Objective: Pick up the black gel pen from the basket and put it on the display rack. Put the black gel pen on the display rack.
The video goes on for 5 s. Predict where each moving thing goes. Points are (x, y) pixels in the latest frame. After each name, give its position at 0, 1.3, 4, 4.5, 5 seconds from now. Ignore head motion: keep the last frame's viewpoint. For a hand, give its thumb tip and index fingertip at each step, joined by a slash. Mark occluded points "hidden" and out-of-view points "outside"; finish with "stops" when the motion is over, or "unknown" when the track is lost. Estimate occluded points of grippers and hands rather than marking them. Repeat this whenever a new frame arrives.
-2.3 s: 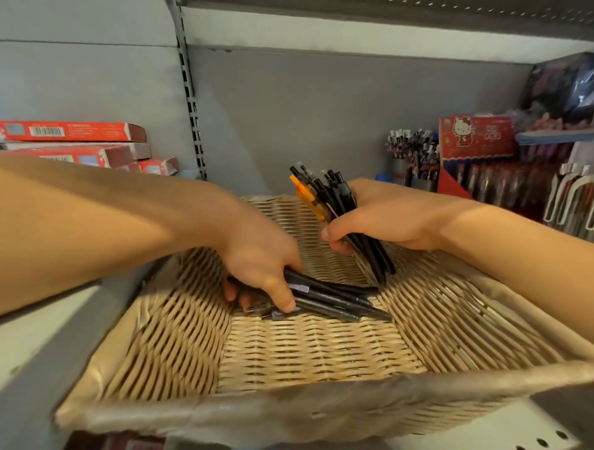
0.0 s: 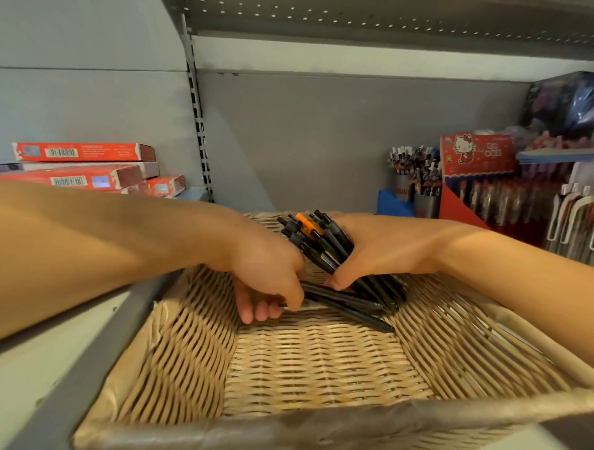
bunch of gel pens: (342, 260) (260, 99) hidden hidden hidden
left hand: (295, 306)/(290, 309) outside unknown
right hand: (322, 285)/(303, 257) (197, 126)/(203, 80) unknown

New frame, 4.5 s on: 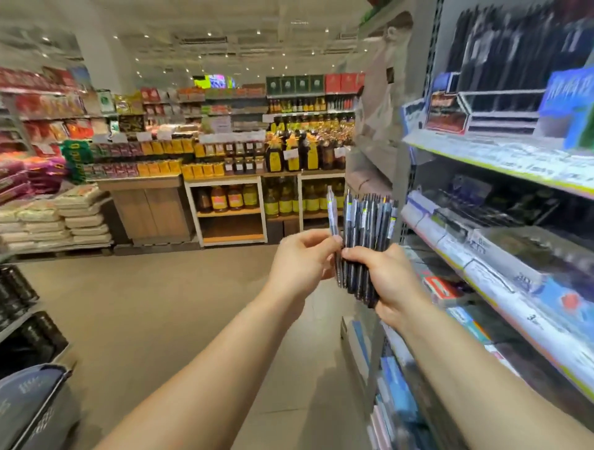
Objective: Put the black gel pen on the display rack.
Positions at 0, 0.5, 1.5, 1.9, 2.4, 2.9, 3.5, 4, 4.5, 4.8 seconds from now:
bunch of gel pens: hidden (388, 134) outside outside stops
clear gel pen: hidden (358, 129) (484, 55) (503, 63) (510, 62) (515, 66) (513, 70) stops
black gel pen: hidden hidden hidden hidden (556, 6) (556, 9) (501, 18) (522, 66) (529, 66) (532, 69)

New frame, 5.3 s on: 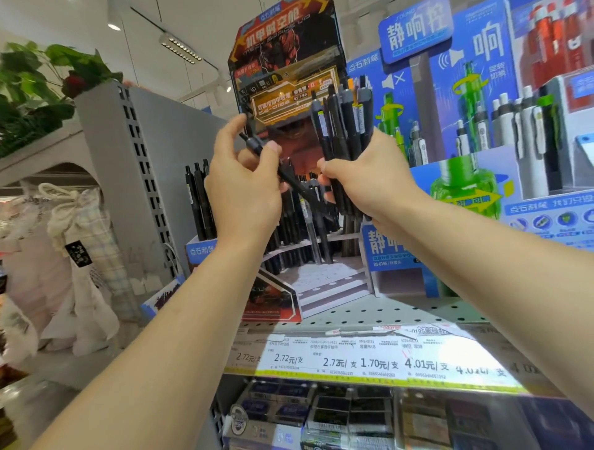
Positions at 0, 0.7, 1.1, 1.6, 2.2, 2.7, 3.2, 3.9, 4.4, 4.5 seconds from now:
bunch of gel pens: (346, 148) (346, 147) (346, 147) (345, 149) (353, 134) (352, 138) (325, 159) (345, 153) (342, 159) (340, 160)
black gel pen: (289, 176) (322, 223) (332, 225) (332, 226) hidden hidden hidden hidden hidden hidden
black gel pen: hidden (324, 142) (325, 141) (324, 149) (301, 189) (333, 223) hidden hidden hidden hidden
black gel pen: hidden hidden hidden hidden hidden hidden (298, 180) (293, 225) (297, 228) (299, 231)
left hand: (270, 143)/(245, 117) (319, 181)/(309, 155) (321, 197)/(332, 180) (314, 216)/(319, 175) (291, 168)/(267, 135) (323, 202)/(344, 193) (282, 148)/(272, 122) (290, 187)/(282, 168) (298, 205)/(290, 172) (297, 218)/(288, 176)
right hand: (324, 163)/(326, 150) (322, 162)/(333, 149) (322, 163)/(331, 153) (325, 172)/(335, 153) (327, 151)/(338, 139) (327, 160)/(343, 135) (307, 184)/(304, 164) (329, 171)/(330, 160) (323, 175)/(326, 163) (322, 177)/(326, 164)

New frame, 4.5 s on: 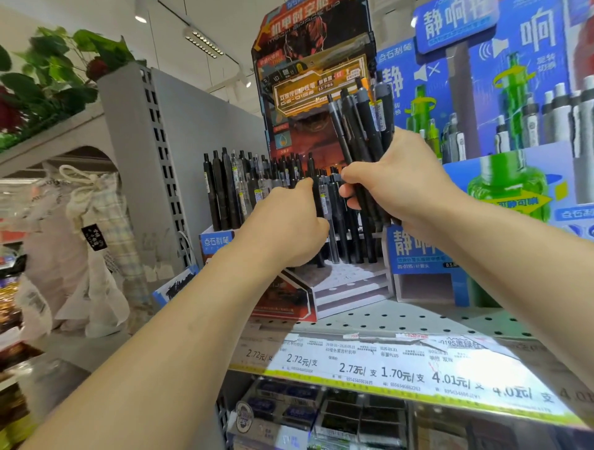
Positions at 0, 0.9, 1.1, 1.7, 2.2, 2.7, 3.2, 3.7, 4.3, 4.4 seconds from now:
bunch of gel pens: (367, 153) (349, 162) (360, 157) (370, 154) (368, 164) (351, 174) (388, 125) (382, 135) (378, 140) (376, 144)
black gel pen: (344, 153) (295, 177) (283, 192) (323, 226) hidden hidden hidden hidden hidden hidden
black gel pen: hidden (331, 162) (344, 162) (352, 157) (340, 175) (301, 199) (279, 196) (318, 225) (337, 215) (337, 215)
left hand: (316, 213)/(308, 169) (263, 153)/(235, 127) (268, 159)/(243, 141) (320, 197)/(319, 167) (326, 217)/(311, 154) (272, 178)/(266, 155) (241, 176)/(223, 174) (312, 187)/(308, 176) (338, 219)/(341, 160) (336, 215)/(336, 153)
right hand: (346, 170)/(351, 156) (323, 187)/(325, 178) (334, 179)/(337, 171) (340, 173)/(343, 166) (334, 178)/(336, 179) (320, 200)/(328, 200) (351, 143)/(359, 157) (347, 148)/(358, 161) (344, 150)/(357, 159) (342, 153)/(354, 160)

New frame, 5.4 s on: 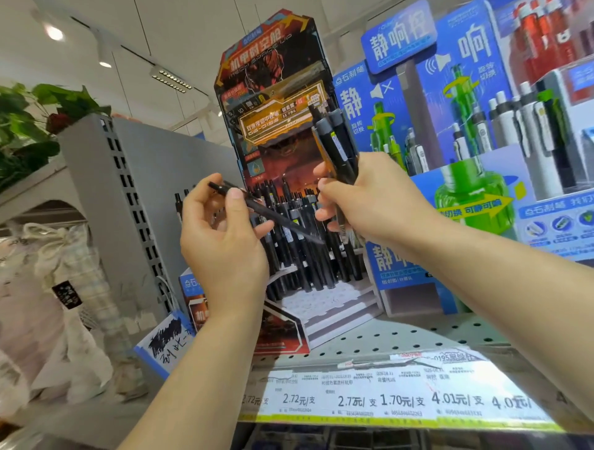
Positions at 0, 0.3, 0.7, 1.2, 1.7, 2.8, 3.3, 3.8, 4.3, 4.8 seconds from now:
bunch of gel pens: (340, 167) (341, 169) (347, 164) (351, 162) (337, 174) (346, 161) (348, 163) (321, 199) (341, 178) (345, 176)
black gel pen: (269, 214) (317, 246) (316, 248) (329, 239) hidden hidden hidden hidden hidden hidden
clear gel pen: hidden hidden (334, 181) (329, 178) (311, 191) (326, 240) (341, 236) stops
orange gel pen: (329, 176) (329, 179) (336, 176) (337, 172) (322, 184) (335, 179) (340, 185) (306, 213) (255, 219) (265, 257)
left hand: (229, 190)/(222, 175) (310, 206)/(299, 190) (297, 201)/(295, 188) (326, 236)/(315, 181) (288, 195)/(277, 167) (311, 206)/(305, 186) (339, 240)/(327, 178) (275, 197)/(278, 178) (215, 205)/(219, 198) (262, 232)/(250, 206)
right hand: (321, 176)/(315, 181) (318, 179)/(312, 176) (318, 176)/(315, 171) (320, 177)/(320, 182) (306, 192)/(307, 195) (324, 176)/(320, 183) (325, 177)/(326, 173) (298, 220)/(301, 231) (309, 190)/(302, 197) (317, 184)/(316, 187)

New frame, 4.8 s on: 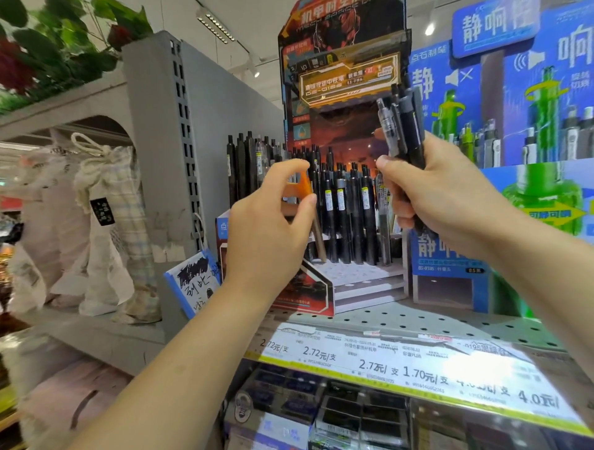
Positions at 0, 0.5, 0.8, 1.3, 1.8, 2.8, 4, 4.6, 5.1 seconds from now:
bunch of gel pens: (410, 153) (414, 151) (408, 154) (378, 166) (347, 185) (422, 153) (409, 171) (382, 199) (417, 147)
clear gel pen: (394, 153) (400, 149) (390, 152) (361, 171) (330, 198) (311, 216) hidden hidden (303, 219)
black gel pen: hidden hidden hidden hidden hidden (396, 148) (379, 175) (337, 198) (289, 193)
left hand: (312, 191)/(308, 162) (319, 175)/(322, 151) (328, 200)/(325, 160) (338, 195)/(319, 142) (301, 178)/(304, 175) (316, 170)/(306, 153) (335, 194)/(325, 149) (312, 181)/(293, 156) (265, 175)/(257, 148)
right hand: (378, 155)/(377, 158) (383, 150)/(373, 137) (380, 154)/(373, 156) (358, 175)/(361, 193) (320, 191)/(324, 212) (387, 155)/(392, 161) (376, 187)/(379, 186) (352, 207)/(348, 226) (389, 154)/(365, 155)

